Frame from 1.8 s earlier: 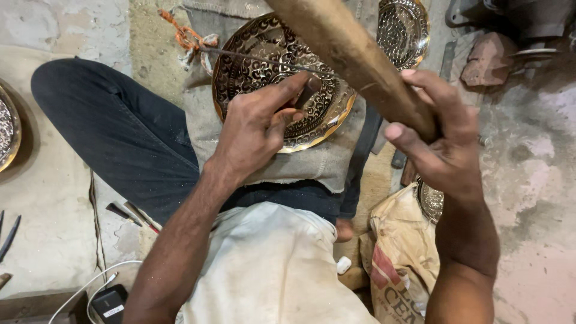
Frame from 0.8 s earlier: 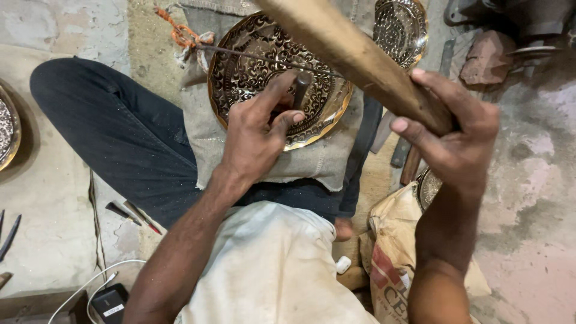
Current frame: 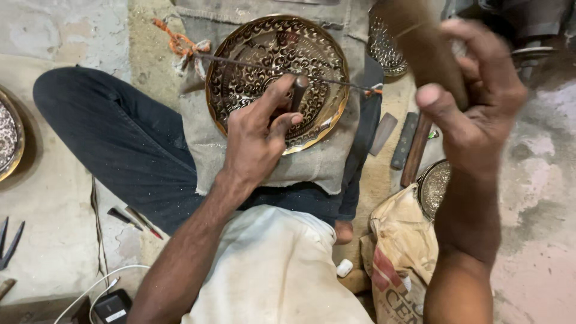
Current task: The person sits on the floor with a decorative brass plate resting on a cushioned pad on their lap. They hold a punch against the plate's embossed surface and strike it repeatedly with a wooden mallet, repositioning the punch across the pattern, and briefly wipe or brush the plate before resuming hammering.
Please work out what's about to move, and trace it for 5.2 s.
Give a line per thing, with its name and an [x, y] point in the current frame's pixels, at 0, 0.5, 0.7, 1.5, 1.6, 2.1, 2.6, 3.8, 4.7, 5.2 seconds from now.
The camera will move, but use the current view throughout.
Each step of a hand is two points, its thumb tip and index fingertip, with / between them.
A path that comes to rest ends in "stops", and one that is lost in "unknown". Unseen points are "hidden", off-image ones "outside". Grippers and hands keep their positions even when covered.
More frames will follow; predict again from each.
wooden mallet stick: [427, 50] [352, 48] [317, 68] [322, 75] [347, 57] [382, 65] [368, 57] [394, 68] [360, 76] [369, 78]
dark metal punch: [298, 94] [301, 97] [300, 99] [299, 101] [301, 98] [299, 98] [302, 96] [278, 94] [326, 101] [330, 102]
left hand: [293, 112]/[293, 76] [291, 114]/[298, 74] [293, 114]/[296, 76] [289, 116]/[296, 79] [287, 116]/[297, 80] [290, 115]/[294, 78] [297, 118]/[298, 80] [298, 116]/[291, 77] [314, 115]/[328, 72] [321, 117]/[333, 86]
right hand: [417, 84]/[441, 36] [402, 105]/[418, 66] [394, 119]/[400, 81] [396, 127]/[409, 79] [402, 122]/[418, 81] [419, 127]/[437, 78] [410, 117]/[421, 76] [415, 144]/[444, 101] [415, 124]/[437, 86] [420, 133]/[439, 100]

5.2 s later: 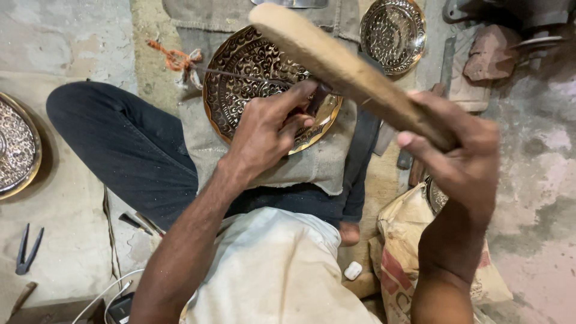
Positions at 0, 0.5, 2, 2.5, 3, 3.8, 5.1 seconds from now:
wooden mallet stick: [351, 76] [358, 68] [315, 58] [340, 45] [455, 54] [393, 85] [371, 46]
dark metal punch: [316, 102] [316, 101] [290, 100] [289, 103] [128, 104] [115, 164] [111, 0]
brass plate with dense floral embossing: [272, 89] [272, 89] [272, 89] [272, 89] [272, 89] [260, 108] [261, 112]
dark cord with orange ties: [273, 82] [273, 82] [273, 82] [273, 82] [273, 82] [273, 82] [266, 35]
left hand: [308, 117]/[317, 86] [307, 119]/[318, 86] [281, 117]/[284, 88] [278, 119]/[284, 86] [167, 118]/[126, 94] [149, 184]/[121, 148] [153, 41]/outside
right hand: [405, 128]/[422, 94] [402, 132]/[422, 93] [375, 121]/[388, 70] [372, 126]/[376, 83] [367, 130]/[392, 104] [313, 159]/[333, 145] [315, 135]/[334, 99]

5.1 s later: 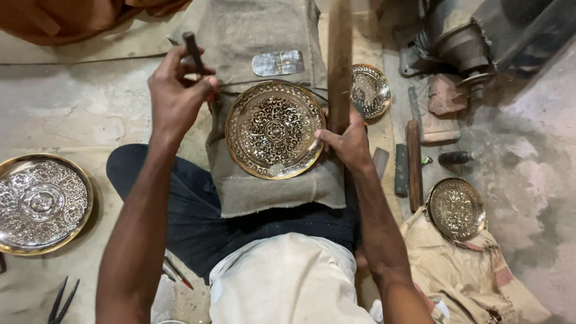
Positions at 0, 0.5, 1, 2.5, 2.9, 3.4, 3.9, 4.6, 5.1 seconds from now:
wooden mallet stick: [339, 70] [445, 129] [340, 60] [316, 111] [317, 112] [335, 98] [346, 118] [328, 125] [328, 140]
dark metal punch: [195, 59] [232, 73] [248, 113] [296, 125] [296, 124] [302, 120] [303, 121] [292, 126] [210, 117]
brass plate with dense floral embossing: [275, 130] [348, 165] [291, 126] [278, 126] stops
dark cord with orange ties: [275, 81] [292, 100] [276, 90] stops
left hand: [214, 78]/[200, 45] [249, 98]/[239, 71] [264, 135]/[254, 104] [291, 131]/[299, 107] [287, 132]/[300, 108] [288, 131]/[302, 108] [285, 134]/[304, 110] [279, 135]/[304, 109] [281, 133]/[290, 115]
right hand: [315, 133]/[324, 108] [392, 171]/[407, 157] [325, 106]/[330, 80] [351, 140]/[355, 106] [351, 143]/[355, 110] [356, 141]/[365, 110] [353, 152]/[359, 123] [351, 156]/[358, 127] [347, 175]/[348, 142]

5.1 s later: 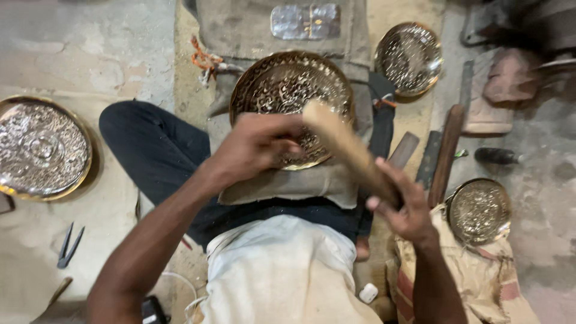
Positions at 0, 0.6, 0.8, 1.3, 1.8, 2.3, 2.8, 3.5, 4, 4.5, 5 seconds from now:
dark metal punch: [200, 109] [57, 77] [74, 76] [116, 75] [163, 74] [216, 73] [292, 63] [246, 11] [248, 21] [232, 28] [254, 50]
brass plate with dense floral embossing: [292, 110] [292, 110] [283, 113] [429, 157] [480, 209] stops
brass plate with light scalloped pattern: [409, 59] [409, 59] [409, 59] [409, 59] [409, 59] [409, 59] [413, 67] [319, 93] [268, 171] [267, 137] [268, 141]
dark cord with orange ties: [229, 68] [229, 68] [229, 68] [229, 68] [229, 68] [229, 68] [317, 85] [303, 76] [292, 69] [290, 74] [291, 75]
left hand: [290, 144]/[305, 124] [91, 83]/[57, 60] [101, 82]/[69, 59] [131, 96]/[142, 109] [116, 91]/[109, 83] [221, 98]/[218, 66] [278, 78]/[290, 52] [268, 38]/[257, 1] [257, 47]/[256, 9] [234, 56]/[236, 27] [249, 66]/[257, 42]
right hand: [367, 203]/[377, 163] [343, 131]/[354, 114] [330, 117]/[333, 108] [459, 196]/[466, 189] [416, 149]/[414, 148] [403, 85]/[390, 93] [419, 90]/[442, 73] [383, 103]/[379, 92] [289, 96]/[297, 56] [322, 105]/[320, 105] [290, 100]/[305, 56]

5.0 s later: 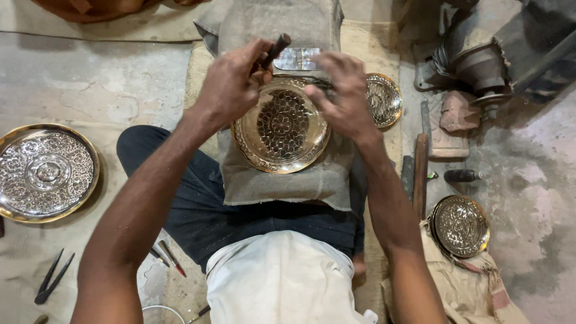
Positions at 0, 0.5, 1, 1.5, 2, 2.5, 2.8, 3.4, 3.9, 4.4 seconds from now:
dark metal punch: [275, 51] [235, 57] [249, 50] [257, 44] [268, 55] [266, 45] [241, 24] [118, 90] [142, 79] [145, 77]
brass plate with light scalloped pattern: [281, 124] [297, 123] [288, 121] stops
flat shiny metal piece: [298, 59] [298, 59] [295, 52] [296, 50] [337, 33] [337, 79] [352, 75] [331, 115] [327, 104] [299, 120]
dark cord with orange ties: [297, 77] [256, 82] [293, 90] [298, 91] [296, 86] [296, 81] [293, 76] [278, 56] stops
left hand: [270, 63]/[277, 45] [239, 74]/[242, 53] [253, 70]/[255, 46] [256, 64]/[258, 42] [259, 69]/[262, 47] [265, 56]/[265, 37] [245, 40]/[245, 18] [130, 87]/[116, 90] [173, 75]/[141, 82] [176, 75]/[149, 66]
right hand: [299, 88]/[308, 60] [341, 84]/[342, 97] [306, 55]/[318, 39] [311, 62]/[310, 43] [329, 54]/outside [331, 89]/[346, 50] [341, 85]/[372, 39] [314, 123]/[349, 89] [321, 106]/[327, 89] [309, 103]/[321, 88]

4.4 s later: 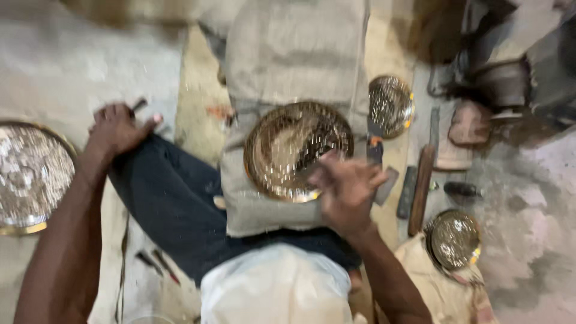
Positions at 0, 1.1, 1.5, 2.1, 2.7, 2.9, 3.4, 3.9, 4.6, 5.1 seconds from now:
flat shiny metal piece: [317, 171] [305, 158] [342, 123] [272, 149] hidden hidden hidden hidden [358, 157] [306, 190]
left hand: [175, 109]/[141, 88] [173, 115]/[134, 109] [173, 115]/[132, 107] [174, 117]/[133, 108] [172, 119]/[133, 114] stops
right hand: [332, 162]/[349, 149] [326, 154]/[335, 148] [340, 127]/[354, 121] [287, 129]/[289, 114] [292, 122]/[286, 118] [283, 154]/[272, 145] [316, 155]/[306, 140] [354, 158]/[347, 146] [360, 160]/[357, 149] [346, 172]/[328, 170]

